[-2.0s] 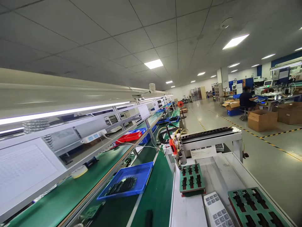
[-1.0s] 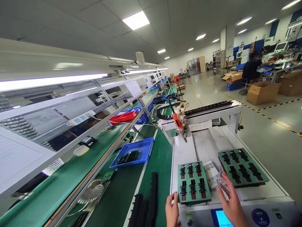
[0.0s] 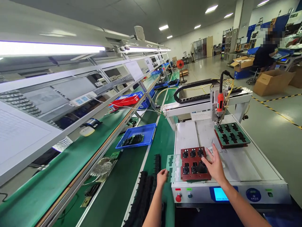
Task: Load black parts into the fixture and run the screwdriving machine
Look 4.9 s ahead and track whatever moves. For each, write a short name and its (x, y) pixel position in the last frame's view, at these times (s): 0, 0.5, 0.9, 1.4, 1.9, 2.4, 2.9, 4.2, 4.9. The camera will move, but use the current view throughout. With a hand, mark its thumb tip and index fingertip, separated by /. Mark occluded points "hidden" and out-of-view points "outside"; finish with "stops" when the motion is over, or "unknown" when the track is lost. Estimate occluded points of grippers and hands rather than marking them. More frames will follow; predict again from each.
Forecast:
black plastic housing: (201, 168) (193, 179) (192, 175) (193, 177) (192, 181) (183, 187) (182, 188) (182, 188) (170, 204)
black plastic housing: (194, 168) hidden hidden hidden hidden (193, 168) (191, 182) (192, 177) (177, 189)
right hand: (204, 159)/(211, 145) (200, 167)/(204, 151) (200, 174)/(207, 153) (198, 179)/(207, 156) (196, 187)/(207, 166) (193, 166)/(195, 153) (195, 168)/(201, 151) (191, 185)/(198, 161) (184, 164)/(191, 149)

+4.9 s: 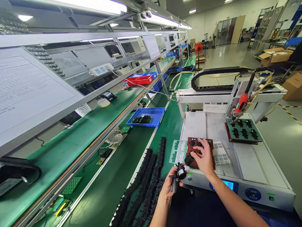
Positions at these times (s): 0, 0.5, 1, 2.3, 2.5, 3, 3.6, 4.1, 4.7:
black plastic housing: (174, 183) (190, 171) (186, 159) (215, 163) (272, 189) outside hidden hidden hidden
black plastic housing: (181, 172) (186, 171) (192, 170) (219, 177) (276, 203) outside hidden hidden hidden
black plastic housing: (190, 159) (198, 170) (200, 166) (228, 176) (295, 210) hidden hidden hidden hidden
black plastic housing: (208, 145) (208, 145) (208, 145) (208, 145) (208, 145) (208, 145) (207, 146) (210, 163) (226, 174)
left hand: (171, 179)/(178, 167) (201, 181)/(195, 163) (197, 174)/(197, 163) (223, 184)/(229, 173) outside/(291, 203) outside (219, 185)/(215, 183) (210, 168)/(210, 159) (231, 188)/(225, 169)
right hand: (193, 152)/(201, 140) (205, 158)/(210, 145) (202, 169)/(209, 154) (225, 180)/(232, 163) (289, 209)/outside unknown

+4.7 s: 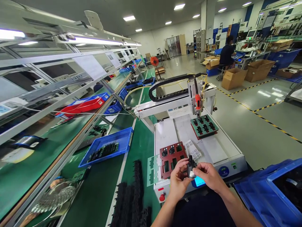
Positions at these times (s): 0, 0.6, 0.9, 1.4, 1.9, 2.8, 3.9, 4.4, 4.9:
black plastic housing: (191, 167) (193, 168) (193, 168) (225, 169) hidden hidden hidden hidden hidden
black plastic housing: (172, 150) (172, 150) (172, 150) (172, 150) (172, 150) (172, 150) (172, 150) (171, 153) (169, 157)
white label sheet: (193, 149) (193, 149) (193, 149) (193, 149) (192, 154) (197, 153) (197, 156) (194, 151) (194, 151)
left hand: (194, 177)/(188, 163) (196, 178)/(190, 165) (196, 179)/(188, 164) (213, 176)/(215, 161) (190, 149)/(190, 143) (198, 147)/(198, 146) (197, 145)/(195, 151) (170, 142)/(169, 139) (167, 164)/(170, 162)
right hand: (193, 169)/(196, 175) (194, 170)/(199, 176) (195, 172)/(199, 176) (223, 169)/(223, 176) (293, 177)/(282, 176) (203, 148)/(201, 144) (201, 147)/(202, 138) (181, 153)/(180, 141) (169, 147)/(175, 133)

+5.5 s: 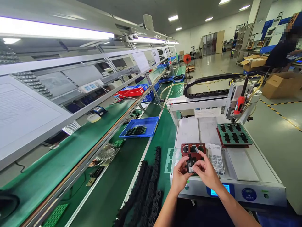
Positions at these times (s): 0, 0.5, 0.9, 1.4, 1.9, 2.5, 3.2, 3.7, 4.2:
black plastic housing: (191, 164) (191, 164) (192, 165) (175, 168) (181, 182) (188, 171) (191, 171) (197, 172) (278, 213)
black plastic housing: (185, 149) (185, 149) (185, 149) (186, 150) (180, 165) (196, 168) (200, 166) (205, 169) outside
left hand: (194, 172)/(189, 159) (196, 173)/(190, 159) (196, 174)/(190, 160) (181, 170)/(174, 163) (180, 171)/(182, 169) (199, 177)/(193, 161) (201, 176)/(196, 161) (207, 179)/(203, 164) outside/(301, 217)
right hand: (194, 165)/(198, 151) (194, 167)/(200, 152) (195, 169)/(200, 154) (183, 157)/(186, 145) (183, 154)/(188, 145) (209, 167)/(208, 171) (204, 170)/(205, 178) (209, 173)/(213, 178) outside

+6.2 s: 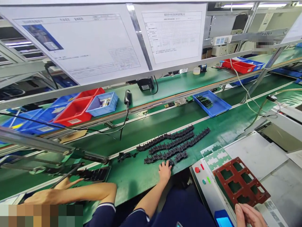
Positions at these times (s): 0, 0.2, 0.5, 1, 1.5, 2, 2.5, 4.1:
bunch of black plastic parts: (169, 163) (178, 167) (242, 191) (259, 190) (249, 184) (248, 176) (249, 181) (249, 181)
left hand: (170, 167)/(169, 162) (177, 170)/(177, 164) (235, 191)/(240, 182) (241, 187)/(265, 180) (238, 174)/(253, 169) (237, 171)/(245, 168) (211, 159)/(214, 157) (220, 177)/(230, 182)

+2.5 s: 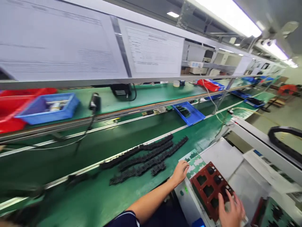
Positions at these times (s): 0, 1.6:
left hand: (188, 166)/(190, 164) (195, 183)/(203, 186)
right hand: (219, 194)/(226, 190) (204, 206)/(210, 197)

